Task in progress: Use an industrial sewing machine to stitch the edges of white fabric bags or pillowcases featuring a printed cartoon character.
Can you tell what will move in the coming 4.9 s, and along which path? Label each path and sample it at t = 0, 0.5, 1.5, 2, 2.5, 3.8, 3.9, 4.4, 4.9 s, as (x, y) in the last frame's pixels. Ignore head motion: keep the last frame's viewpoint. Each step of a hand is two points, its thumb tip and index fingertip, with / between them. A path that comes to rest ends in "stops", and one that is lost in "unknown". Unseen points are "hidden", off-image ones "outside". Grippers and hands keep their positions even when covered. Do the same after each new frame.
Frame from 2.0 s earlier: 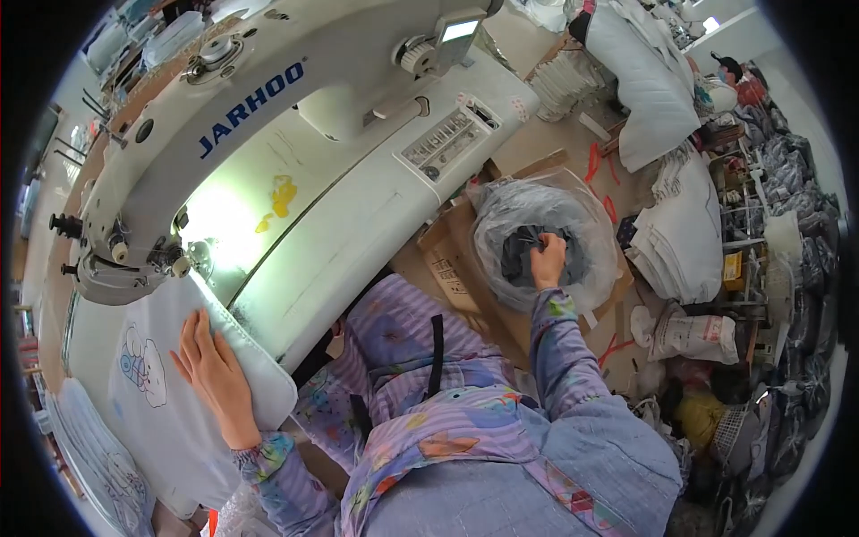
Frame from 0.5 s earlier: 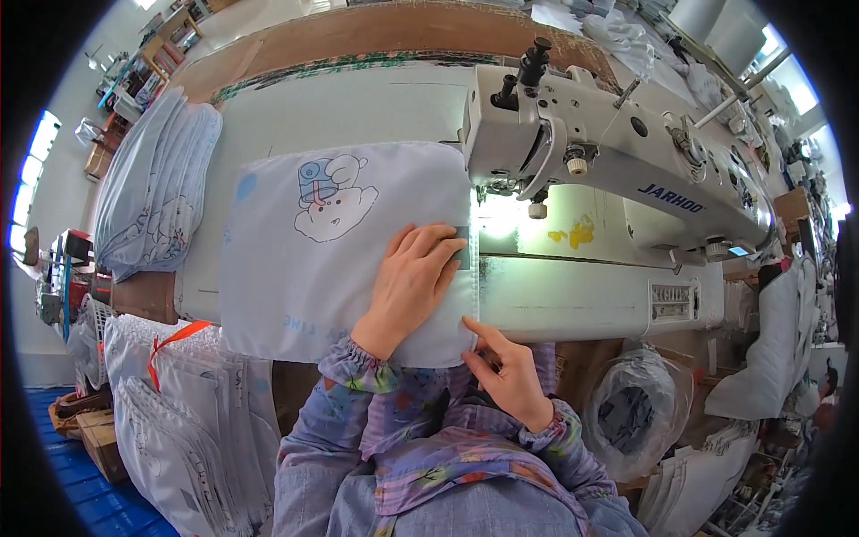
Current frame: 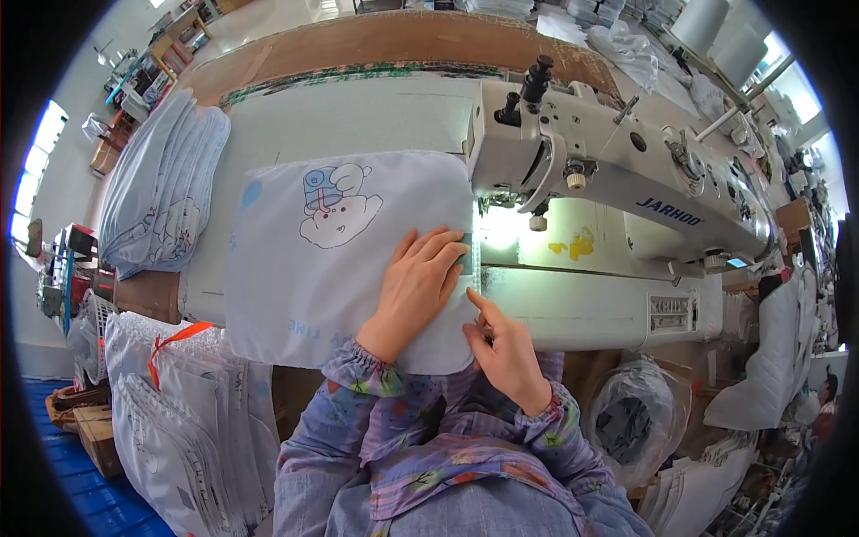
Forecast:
white cartoon-print fabric panel: (352, 262) (359, 240) (361, 211) (369, 208) (462, 328) (532, 277) (536, 277) (541, 276) (543, 267)
small gray square patch: (463, 255) (475, 236) (470, 213) (465, 215) (459, 218) (469, 228) (470, 229) (473, 229) (471, 221)
small metal thread snips: (485, 333) (496, 302) (490, 279) (462, 357) (583, 371) (573, 229) (598, 237) (629, 299) hidden
left hand: (457, 265)/(463, 247) (469, 241)/(472, 225) (457, 226)/(465, 218) (402, 116)/(394, 111) (361, 265)/(354, 253) (468, 254)/(466, 229) (470, 258)/(467, 228) (484, 266)/(475, 232) (451, 241)/(458, 220)
right hand: (469, 325)/(468, 290) (480, 304)/(483, 272) (477, 286)/(481, 253) (440, 356)/(443, 306) (544, 372)/(548, 347) (584, 232)/(597, 199) (586, 235)/(606, 199) (603, 304)/(624, 264) (611, 296)/(634, 267)

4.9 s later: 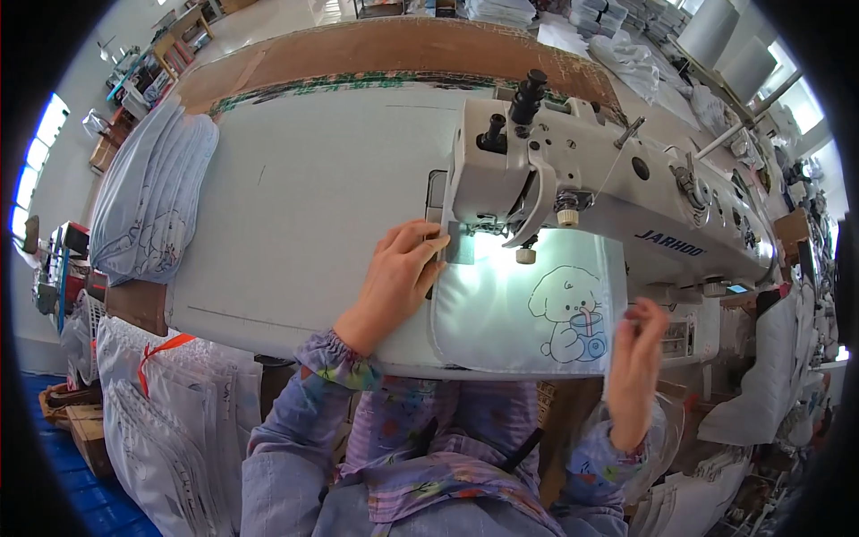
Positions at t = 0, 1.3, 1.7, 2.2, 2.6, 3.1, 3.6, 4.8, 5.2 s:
white cartoon-print fabric panel: (534, 295) (542, 295) (529, 293) (536, 284) (535, 274) (535, 270) (424, 160) (437, 146) (157, 169)
small gray square patch: (460, 244) (459, 242) (459, 242) (460, 240) (461, 237) (463, 233) (465, 226) (465, 226) (141, 329)
small metal thread snips: hidden (452, 265) (606, 355) (601, 362) (597, 367) (567, 337) (563, 278) (544, 279) (548, 267)
left hand: (439, 264)/(447, 243) (432, 260)/(431, 252) (411, 243)/(408, 221) (465, 285)/(459, 248) (447, 207)/(435, 199) (456, 153)/(454, 146) (362, 226)/(357, 198) (385, 192)/(384, 168) (175, 221)/(148, 175)
right hand: (605, 325)/(629, 296) (456, 279)/(460, 261) (581, 340)/(605, 314) (599, 346)/(632, 308) (581, 356)/(609, 318) (542, 334)/(564, 292) (554, 269)/(560, 248) (533, 275)/(536, 253) (553, 261)/(552, 247)

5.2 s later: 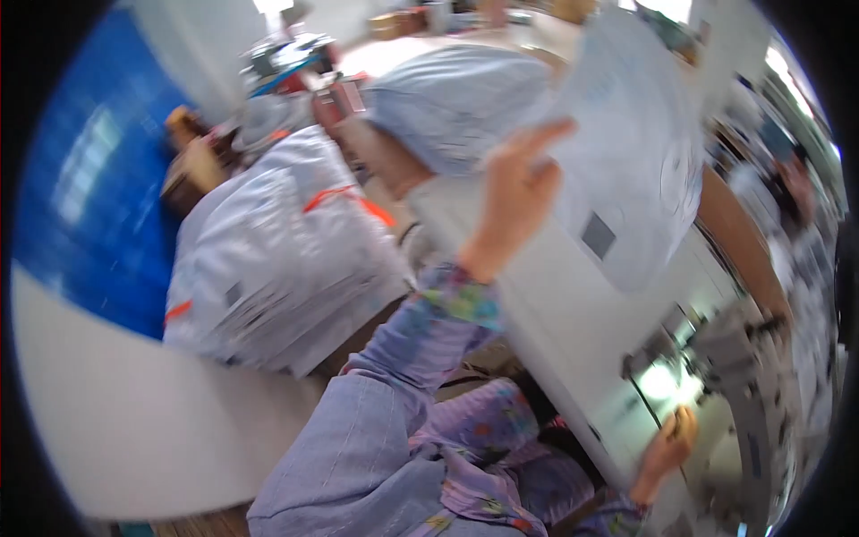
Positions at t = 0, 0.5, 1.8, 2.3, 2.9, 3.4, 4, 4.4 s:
white cartoon-print fabric panel: (628, 154) (213, 222) (471, 297) stops
white cartoon-print fabric panel: (450, 94) (450, 94) (508, 84) (553, 305) (552, 288) (549, 286) (563, 311) (559, 307)
small gray square patch: (599, 236) (216, 299) (233, 312) stops
small gray square patch: hidden hidden hidden hidden hidden hidden (636, 436) (625, 375)
small metal thread snips: (671, 419) (675, 415) (621, 458) (611, 407) hidden hidden (646, 465) (637, 414)
left hand: (545, 167)/(566, 122) (175, 318)/(170, 300) (517, 133)/(533, 121) (607, 389)/(620, 378) (609, 364)/(629, 357) (607, 361)/(625, 351) (612, 371)/(630, 362) (612, 376)/(629, 371)
right hand: (675, 418)/(681, 409) (675, 407)/(680, 397) (622, 442)/(625, 428) (601, 404)/(621, 385) outside outside (640, 444)/(644, 443) (634, 396)/(645, 392)

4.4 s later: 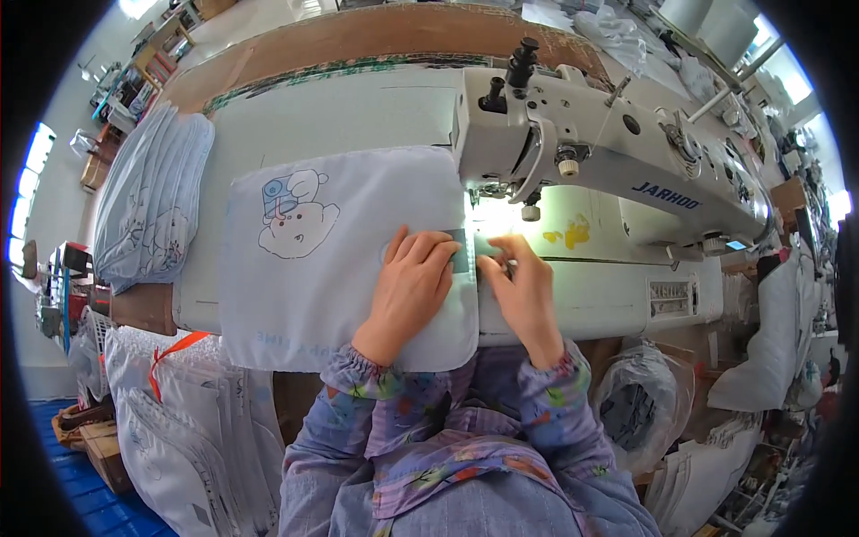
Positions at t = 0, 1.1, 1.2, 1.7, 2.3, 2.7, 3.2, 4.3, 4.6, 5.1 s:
white cartoon-print fabric panel: (349, 258) (354, 237) (353, 235) (348, 222) (346, 206) (359, 204) (455, 313) (515, 305) (527, 266) (532, 264)
small gray square patch: (456, 251) (472, 231) (472, 228) (470, 216) (466, 203) (462, 206) (457, 209) (465, 217) stops
small metal thread snips: (507, 268) (498, 304) (499, 296) (494, 294) (495, 275) (474, 336) (574, 365) (661, 316) (582, 205) hidden
left hand: (444, 266)/(455, 246) (461, 238)/(472, 220) (461, 234)/(471, 217) (457, 226)/(466, 215) (452, 214)/(463, 207) (408, 110)/(403, 105) (350, 260)/(345, 240) (467, 232)/(459, 211) (466, 242)/(466, 219) (472, 246)/(472, 221)
right hand: (486, 257)/(494, 243) (484, 296)/(482, 270) (484, 292)/(483, 264) (476, 294)/(475, 267) (477, 273)/(476, 248) (451, 334)/(451, 292) (534, 374)/(540, 337) (615, 317)/(618, 291) (572, 207)/(587, 186) (594, 296)/(613, 263)

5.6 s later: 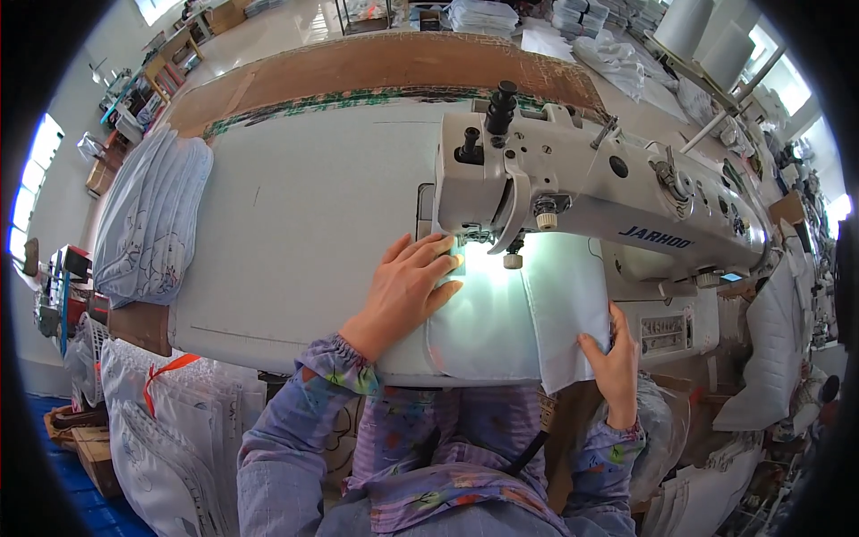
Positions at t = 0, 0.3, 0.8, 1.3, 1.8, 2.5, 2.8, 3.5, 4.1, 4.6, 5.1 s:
white cartoon-print fabric panel: (517, 306) (518, 294) (509, 274) (411, 163) (415, 166) (412, 168) (414, 166) (413, 152) (430, 144) (81, 282) (164, 484)
small gray square patch: (456, 260) (456, 247) (455, 252) (454, 256) (457, 254) (446, 249) (441, 247) (437, 229) (442, 223) (113, 358) (202, 520)
small metal thread snips: hidden hidden hidden (532, 263) (537, 264) (483, 265) (531, 273) (538, 274) (539, 266) (556, 251) (547, 247)
left hand: (457, 284)/(455, 260) (456, 269)/(451, 248) (421, 228)/(419, 214) (437, 268)/(450, 258) (438, 266)/(449, 258) (462, 256)/(458, 251) (410, 237)/(413, 221) (435, 250)/(438, 240) (394, 166)/(373, 171) (69, 382)/(65, 389) outside
right hand: (586, 337)/(606, 301) (590, 327)/(610, 288) (577, 300)/(594, 260) (528, 262)/(529, 247) (527, 263)/(532, 249) (483, 272)/(488, 262) (512, 271)/(520, 260) (520, 272)/(527, 258) (526, 265)/(532, 253) (539, 248)/(538, 234) (535, 246)/(534, 231)

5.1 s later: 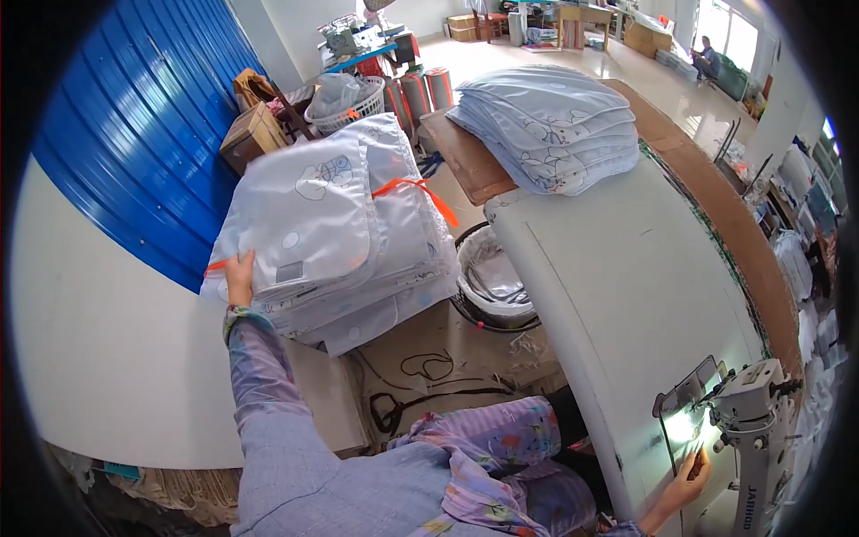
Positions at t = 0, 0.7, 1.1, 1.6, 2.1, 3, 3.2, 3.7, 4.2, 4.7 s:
white cartoon-print fabric panel: (540, 105) (540, 105) (540, 105) (547, 67) (631, 312) (604, 338) (612, 338) (612, 335) (619, 339) (622, 342)
small gray square patch: hidden hidden hidden hidden hidden outside outside (651, 423) (658, 418) (660, 420)
small metal thread snips: (697, 463) (696, 468) (688, 483) outside hidden hidden hidden (664, 444) (655, 467) (612, 471)
left hand: (251, 250)/(249, 250) (364, 251)/(358, 222) (512, 159)/(514, 132) (524, 68)/(522, 67) (617, 383)/(643, 388) (646, 415)/(673, 394) (654, 420)/(681, 401) (659, 399)/(671, 393) (647, 419)/(660, 415) (650, 419)/(663, 413)
right hand: (694, 455)/(703, 448) (695, 459)/(702, 454) (690, 475)/(699, 468) outside/(653, 532) outside outside outside (658, 430)/(659, 435) (652, 453)/(652, 453) (612, 458)/(632, 443)

